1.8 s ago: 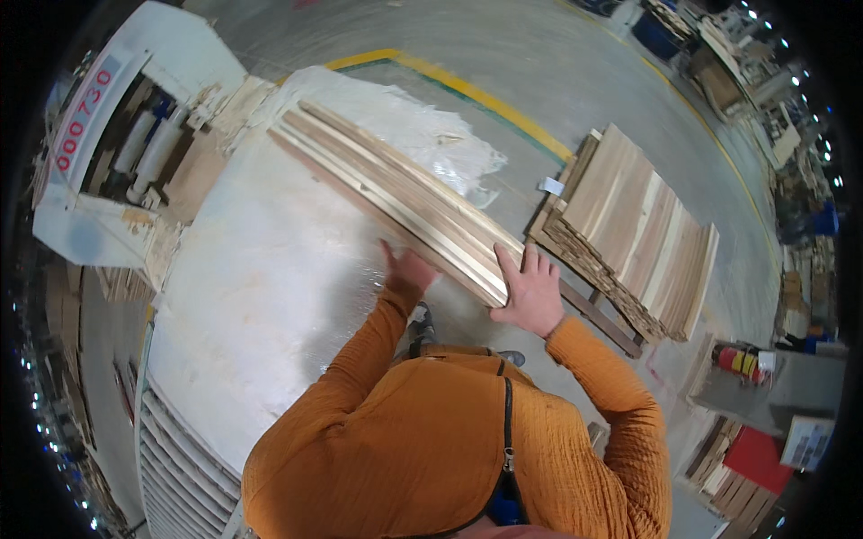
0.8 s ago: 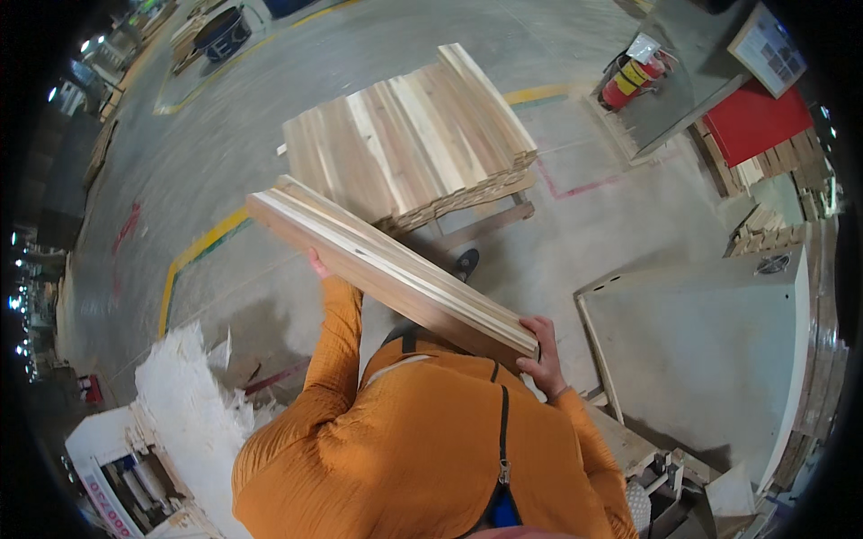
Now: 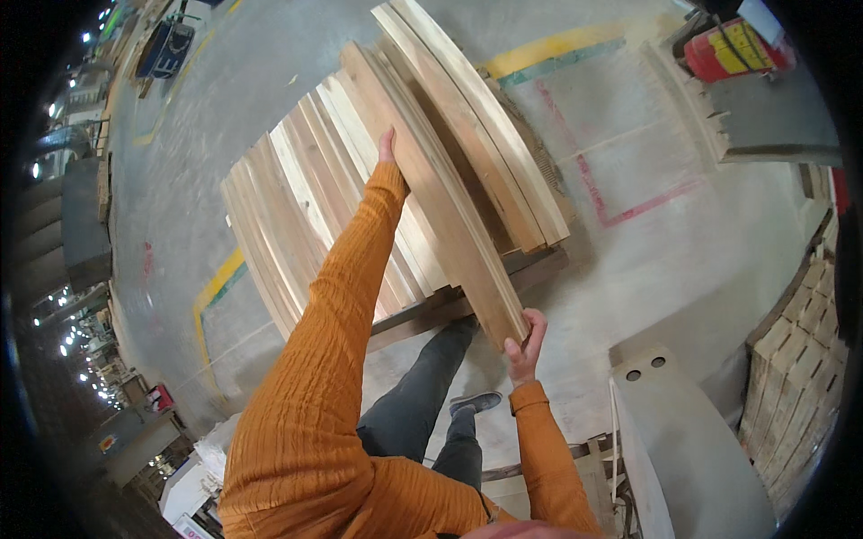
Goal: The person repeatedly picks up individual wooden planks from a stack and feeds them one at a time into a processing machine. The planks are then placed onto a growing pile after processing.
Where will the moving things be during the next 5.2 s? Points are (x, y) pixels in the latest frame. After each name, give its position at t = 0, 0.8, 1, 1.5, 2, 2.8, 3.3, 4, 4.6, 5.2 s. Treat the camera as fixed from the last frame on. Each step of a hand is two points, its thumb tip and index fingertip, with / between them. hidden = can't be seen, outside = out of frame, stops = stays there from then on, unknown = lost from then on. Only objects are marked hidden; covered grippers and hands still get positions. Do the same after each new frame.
bundle of wooden planks: (438, 189) (464, 159) (464, 156) (438, 149) (438, 149) hidden hidden hidden hidden hidden
left hand: (389, 127)/(418, 129) (426, 97)/(439, 104) (422, 89)/(424, 99) (436, 186)/(450, 197) (394, 437)/(388, 422) (256, 532)/(256, 527) (252, 530)/(255, 524) (238, 526)/(243, 519) (245, 527)/(252, 520) (269, 513)/(272, 502)
right hand: (510, 343)/(528, 314) (560, 259)/(540, 246) (554, 251)/(535, 240) (556, 282)/(542, 279) (542, 437)/(544, 428) (376, 460)/(384, 453) (328, 483)/(331, 476) (331, 475)/(336, 464) (327, 464)/(332, 456) (288, 477)/(293, 469)

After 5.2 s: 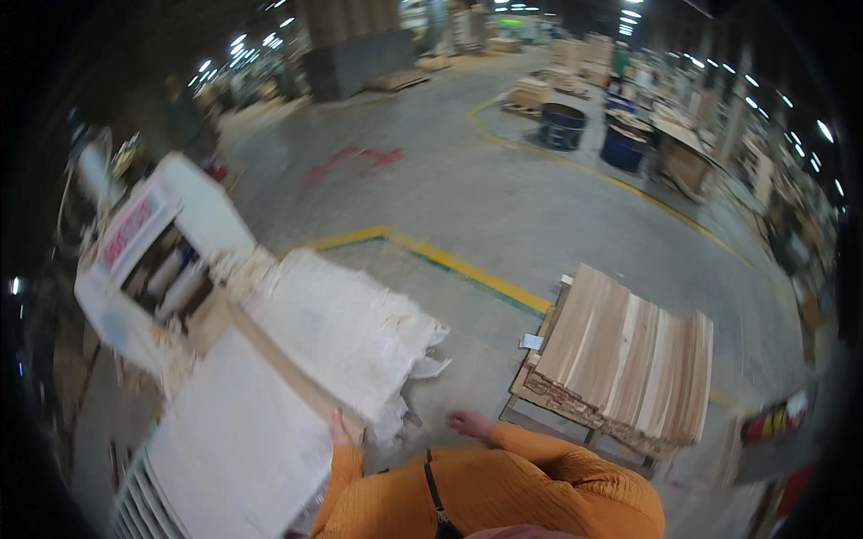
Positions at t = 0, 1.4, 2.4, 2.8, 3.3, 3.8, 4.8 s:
narrow wooden plank: (286, 367) (327, 398) (346, 349) stops
left hand: (332, 409)/(344, 407) (394, 444)/(410, 439) (400, 503)/(396, 503) (414, 490)/(410, 489) (408, 493)/(403, 494) (416, 490)/(411, 490) (414, 489)/(410, 489)
right hand: (449, 424)/(451, 425) (411, 446)/(398, 427) (427, 397)/(422, 376) stops

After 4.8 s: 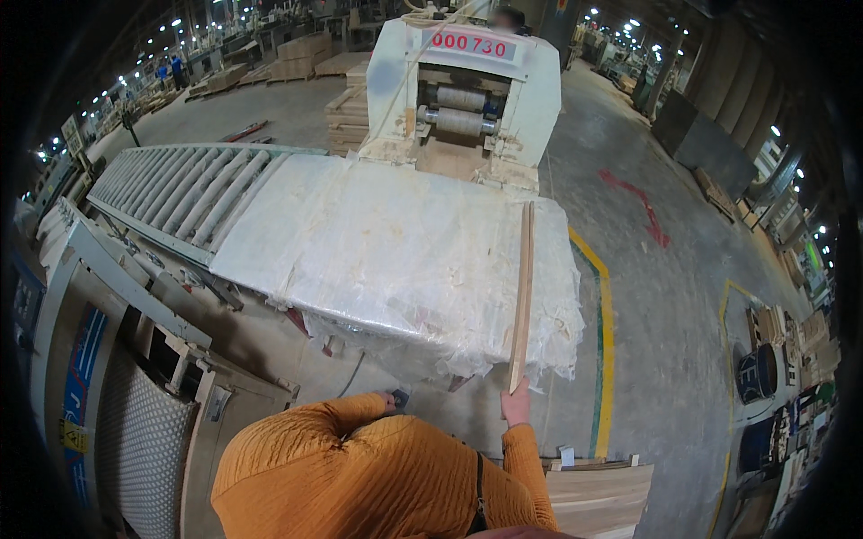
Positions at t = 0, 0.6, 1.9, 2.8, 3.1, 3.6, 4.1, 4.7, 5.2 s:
narrow wooden plank: hidden hidden hidden hidden (453, 117) (453, 117) (453, 117) (448, 125) (442, 138)
left hand: (403, 412)/(399, 407) (404, 410)/(400, 406) (400, 410)/(397, 406) (400, 413)/(397, 408) (402, 399)/(401, 395) (422, 390)/(419, 389) (443, 244)/(446, 247) (452, 159)/(437, 152) (445, 176)/(431, 174)

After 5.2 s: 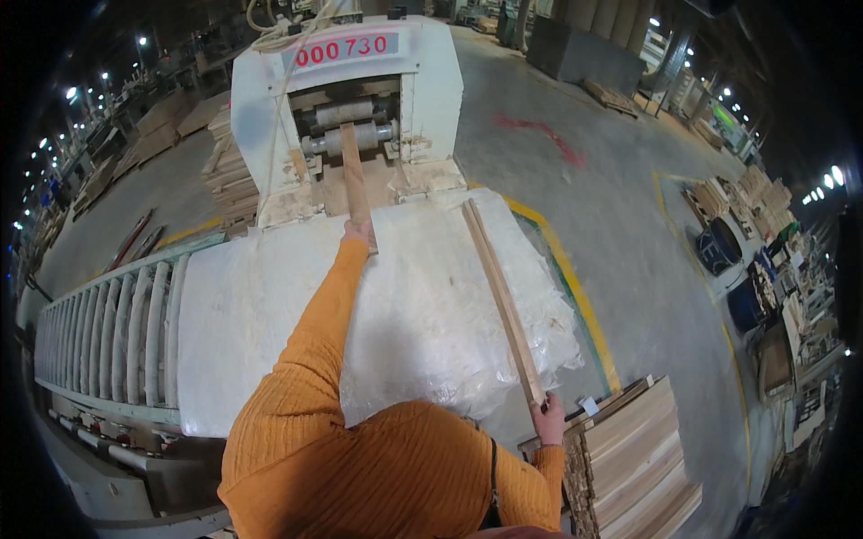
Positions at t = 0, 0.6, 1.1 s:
narrow wooden plank: (356, 186) (388, 266) (427, 369)
left hand: (370, 220)/(350, 221) (387, 299)/(372, 296) (418, 413)/(446, 424)
right hand: (536, 404)/(548, 395) (549, 419)/(553, 411) (451, 422)/(443, 422)

